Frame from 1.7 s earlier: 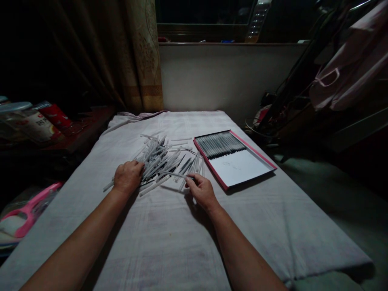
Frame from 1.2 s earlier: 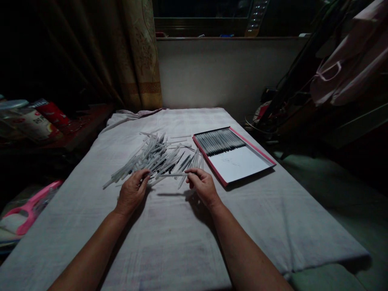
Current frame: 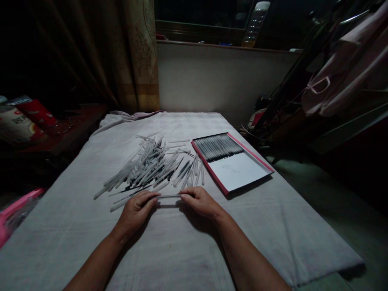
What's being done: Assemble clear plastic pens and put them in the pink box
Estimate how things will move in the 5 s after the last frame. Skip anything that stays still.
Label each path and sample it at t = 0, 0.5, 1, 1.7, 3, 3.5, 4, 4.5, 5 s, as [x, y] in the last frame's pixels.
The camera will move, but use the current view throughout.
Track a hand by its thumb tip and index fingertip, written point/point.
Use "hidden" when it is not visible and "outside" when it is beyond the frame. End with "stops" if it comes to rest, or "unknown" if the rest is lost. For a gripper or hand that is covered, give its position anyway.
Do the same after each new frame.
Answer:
clear plastic pen: [170, 196] [185, 176] [234, 140] [231, 141] hidden hidden hidden hidden hidden
clear plastic pen: hidden hidden hidden hidden [168, 174] [150, 191] [147, 194] [143, 198] [143, 198]
clear pen cap: [156, 196] [171, 174] hidden hidden hidden hidden hidden hidden hidden
left hand: [157, 199]/[160, 196] [154, 190]/[155, 184] [156, 191]/[155, 186] [156, 192]/[155, 189] [136, 186]/[141, 191] [148, 194]/[151, 190] unknown
right hand: [179, 198]/[176, 202] [198, 178]/[196, 183] [237, 142]/[237, 144] [232, 147]/[230, 146] [172, 174]/[170, 172] [158, 194]/[155, 190] [185, 169]/[182, 167] [185, 169]/[181, 168] [184, 166]/[182, 167]

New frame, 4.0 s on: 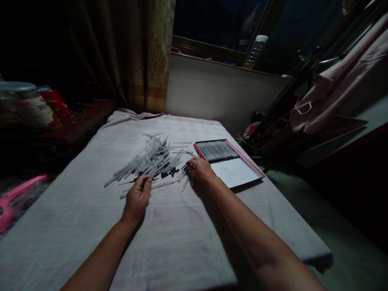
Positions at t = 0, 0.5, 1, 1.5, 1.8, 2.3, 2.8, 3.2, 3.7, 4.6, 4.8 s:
clear plastic pen: [155, 184] [152, 187] [152, 187] [154, 188] [154, 188] [149, 186] [153, 186] [160, 185] [166, 186] [169, 186] [169, 186]
thin ink refill: hidden [184, 163] [184, 161] [181, 166] [180, 166] [168, 170] hidden hidden hidden hidden hidden
small black pen plug: hidden hidden hidden hidden hidden hidden [172, 172] [179, 185] stops
right hand: [189, 166]/[185, 165] [188, 167]/[184, 166] [188, 163]/[186, 165] [180, 166]/[184, 163] [181, 165]/[185, 162] [176, 171]/[171, 168] [173, 175]/[173, 175] [177, 188]/[181, 185] [181, 185]/[180, 183] [178, 183]/[178, 182] [178, 185]/[177, 183]

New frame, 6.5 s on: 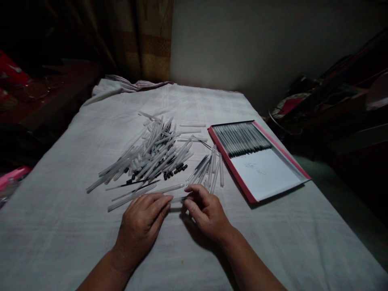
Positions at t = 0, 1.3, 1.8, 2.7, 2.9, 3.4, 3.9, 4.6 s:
clear plastic pen: [173, 200] [174, 200] [173, 201] [168, 193] [168, 194] [167, 193] [175, 186] [184, 182]
bunch of clear pen barrels: [114, 169] [114, 169] [114, 169] [114, 169] [114, 169] [130, 173] [95, 198] [80, 204]
left hand: [168, 207]/[172, 198] [167, 207]/[172, 199] [169, 206]/[174, 199] [155, 123]/[158, 123] [153, 125]/[156, 124] [145, 146]/[147, 145] [151, 181]/[149, 157] [138, 164]/[137, 155]
right hand: [187, 201]/[184, 197] [185, 200]/[184, 207] [183, 200]/[181, 204] [188, 193]/[187, 205] [188, 193]/[187, 205] [188, 194]/[185, 202] [194, 189]/[189, 193] [200, 186]/[195, 189]

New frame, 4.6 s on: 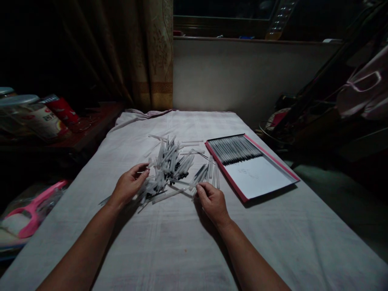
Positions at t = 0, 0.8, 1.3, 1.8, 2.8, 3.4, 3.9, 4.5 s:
clear plastic pen: [185, 184] [184, 187] [185, 183] [179, 191] [174, 199] [174, 204] [194, 177] [250, 142]
clear pen cap: hidden hidden [145, 181] [150, 192] [157, 199] [159, 204] [181, 172] hidden
bunch of clear pen barrels: [110, 200] [113, 201] [121, 196] stops
left hand: [150, 170]/[150, 165] [152, 198]/[154, 193] [146, 189]/[148, 180] [151, 188]/[149, 186] [162, 201]/[159, 204] [164, 205]/[160, 215] [159, 194]/[160, 193] [161, 195]/[159, 196]
right hand: [198, 186]/[195, 190] [197, 188]/[195, 188] [197, 188]/[200, 187] [197, 192]/[192, 189] [189, 202]/[184, 203] [188, 203]/[181, 205] [209, 182]/[205, 184] [250, 145]/[251, 147]

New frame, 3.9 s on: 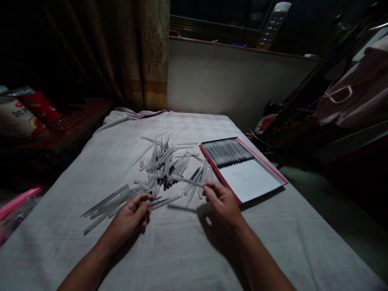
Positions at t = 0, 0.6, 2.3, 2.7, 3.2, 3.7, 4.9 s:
clear plastic pen: [190, 182] [242, 146] [236, 147] [236, 147] [236, 147] hidden hidden
right hand: [205, 187]/[201, 190] [243, 149]/[243, 151] [232, 153]/[231, 150] [235, 149]/[234, 148] [227, 151]/[229, 147] [228, 148]/[230, 144] [180, 174]/[182, 172]

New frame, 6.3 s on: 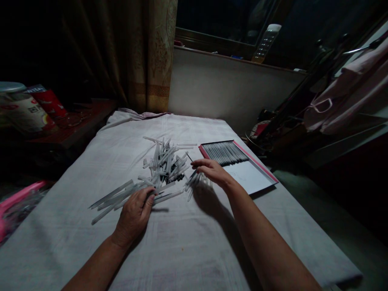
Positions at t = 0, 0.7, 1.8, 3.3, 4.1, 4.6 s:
clear plastic pen: [152, 196] [153, 197] [154, 195] [172, 194] stops
thin ink refill: [190, 158] [190, 182] hidden hidden hidden hidden
small black pen plug: hidden hidden [182, 175] [185, 191] stops
left hand: [152, 196]/[155, 191] [153, 196]/[155, 191] [153, 197]/[156, 192] [162, 202]/[167, 195] stops
right hand: [197, 168]/[189, 165] [205, 176]/[198, 177] [185, 176]/[184, 176] [184, 193]/[183, 191] stops

